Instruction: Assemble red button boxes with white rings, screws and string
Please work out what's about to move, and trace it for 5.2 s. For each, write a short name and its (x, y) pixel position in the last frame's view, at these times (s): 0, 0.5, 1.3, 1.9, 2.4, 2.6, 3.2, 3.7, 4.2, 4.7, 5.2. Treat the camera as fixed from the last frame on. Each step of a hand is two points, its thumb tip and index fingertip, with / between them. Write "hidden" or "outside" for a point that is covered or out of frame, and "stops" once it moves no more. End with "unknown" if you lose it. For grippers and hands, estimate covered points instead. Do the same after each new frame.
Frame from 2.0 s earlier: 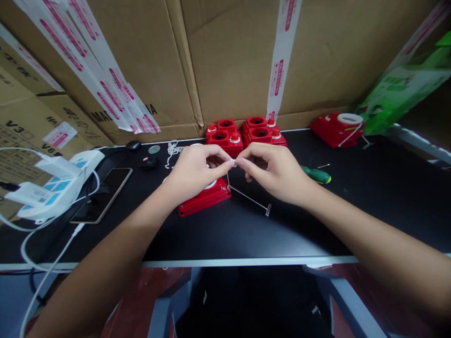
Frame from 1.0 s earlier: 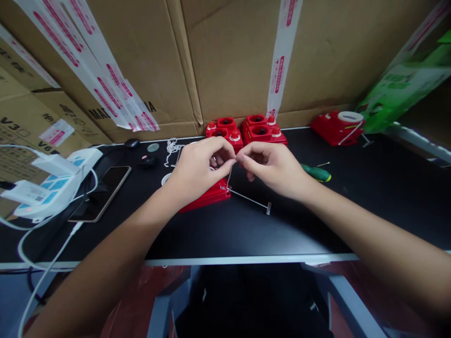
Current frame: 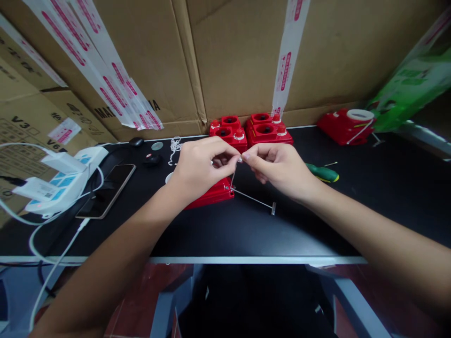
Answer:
left hand: (237, 158)/(238, 162) (236, 162)/(236, 167) (227, 167)/(233, 168) (234, 169)/(234, 165) (243, 163)/(240, 149) (242, 164)/(240, 152) (242, 170)/(239, 158) (241, 169)/(241, 165) (239, 171)/(240, 168) (239, 162)/(239, 168) (242, 167)/(235, 180)
right hand: (236, 156)/(246, 167) (234, 158)/(251, 175) (232, 167)/(239, 173) (242, 162)/(239, 164) (244, 158)/(247, 158) (243, 159)/(247, 159) (239, 163)/(252, 158) (240, 155)/(255, 154) (246, 143)/(255, 150) (244, 155)/(256, 177) (240, 147)/(257, 174)

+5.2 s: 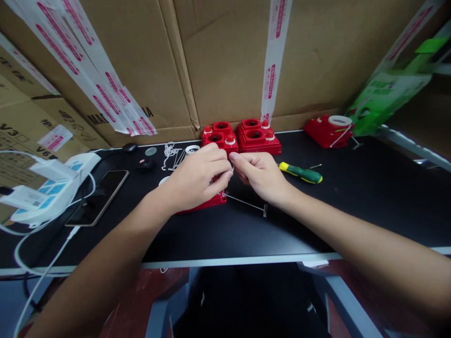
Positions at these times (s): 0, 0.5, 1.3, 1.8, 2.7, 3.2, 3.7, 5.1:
red button box with white ring: (201, 196) (201, 196) (206, 194) (206, 186) (312, 112) (315, 128) (317, 135) (304, 134)
white string with metal pin: (236, 199) (237, 199) (237, 177) (246, 156) (355, 112) (347, 110) (337, 130) (318, 149)
left hand: (231, 171)/(226, 183) (230, 165)/(227, 168) (217, 207)/(225, 167) (216, 197)/(224, 167) (293, 103)/(335, 92) (305, 125)/(322, 120) (308, 136)/(318, 138) (232, 188)/(237, 199)
right hand: (228, 152)/(246, 177) (231, 162)/(247, 180) (240, 156)/(247, 167) (263, 128)/(253, 130) (413, 101)/(395, 105) (380, 93)/(362, 94) (362, 115)/(341, 115) (339, 130)/(322, 123)

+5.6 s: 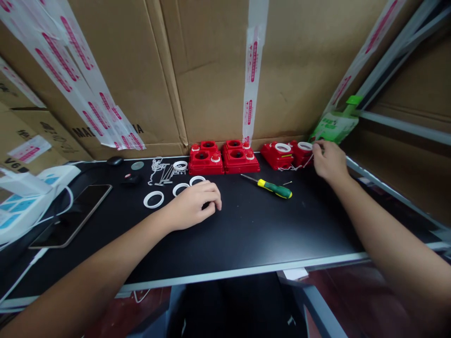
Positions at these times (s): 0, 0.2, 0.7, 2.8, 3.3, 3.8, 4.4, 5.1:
left hand: (213, 201)/(218, 211) (213, 202)/(218, 212) (213, 204)/(218, 213) (212, 204)/(217, 213) (198, 197)/(203, 201) (158, 172)/(166, 171) (138, 168)/(147, 166) (138, 174)/(140, 173)
right hand: (314, 145)/(311, 144) (325, 145)/(320, 144) (312, 158)/(315, 153) unknown

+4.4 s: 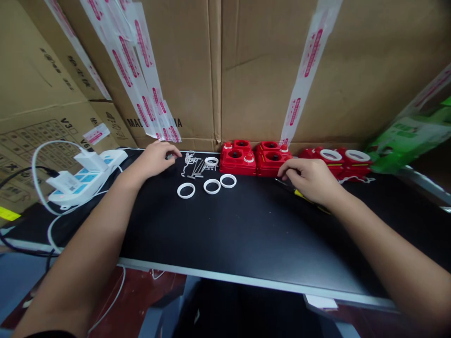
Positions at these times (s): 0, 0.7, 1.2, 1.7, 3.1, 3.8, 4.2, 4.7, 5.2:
red box lid with round hole: (275, 159) (275, 159) (275, 159) (277, 159) (252, 190) (245, 203) (244, 205) (239, 209) (238, 210)
white plastic ring: (212, 186) (212, 186) (212, 186) (212, 186) (212, 186) (212, 186) (213, 186) (223, 191) (229, 199)
left hand: (174, 159)/(181, 158) (173, 165)/(174, 164) (166, 166)/(168, 163) (166, 166)/(168, 162) (163, 165)/(168, 163) (213, 191)/(216, 176) (211, 192)/(218, 175) (217, 199)/(229, 182) (226, 208)/(236, 187)
right hand: (290, 172)/(281, 179) (289, 173)/(280, 178) (291, 166)/(285, 165) (287, 164)/(284, 157) (263, 191)/(262, 188) (253, 207)/(255, 205) (252, 209)/(253, 206) (249, 212)/(250, 208) (244, 210)/(240, 196)

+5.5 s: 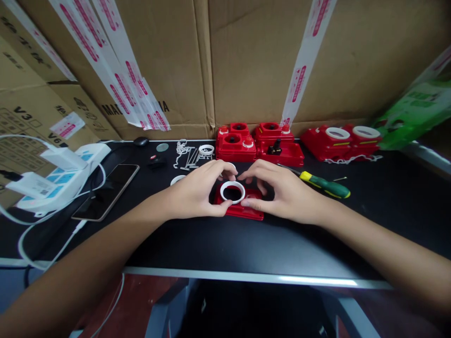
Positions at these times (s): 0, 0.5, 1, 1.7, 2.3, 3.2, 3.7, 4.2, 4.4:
red box lid with round hole: (240, 203) (241, 201) (242, 201) (241, 201) (248, 197) stops
left hand: (229, 202)/(237, 179) (232, 207)/(240, 180) (233, 206)/(237, 182) (235, 204)/(241, 186) (240, 209)/(238, 178) stops
right hand: (242, 206)/(239, 184) (241, 206)/(240, 188) (241, 206)/(239, 189) (239, 204)/(241, 188) (247, 202)/(245, 185) (267, 187)/(265, 178) (263, 176)/(259, 174) (259, 171)/(250, 166) (258, 169)/(249, 163)

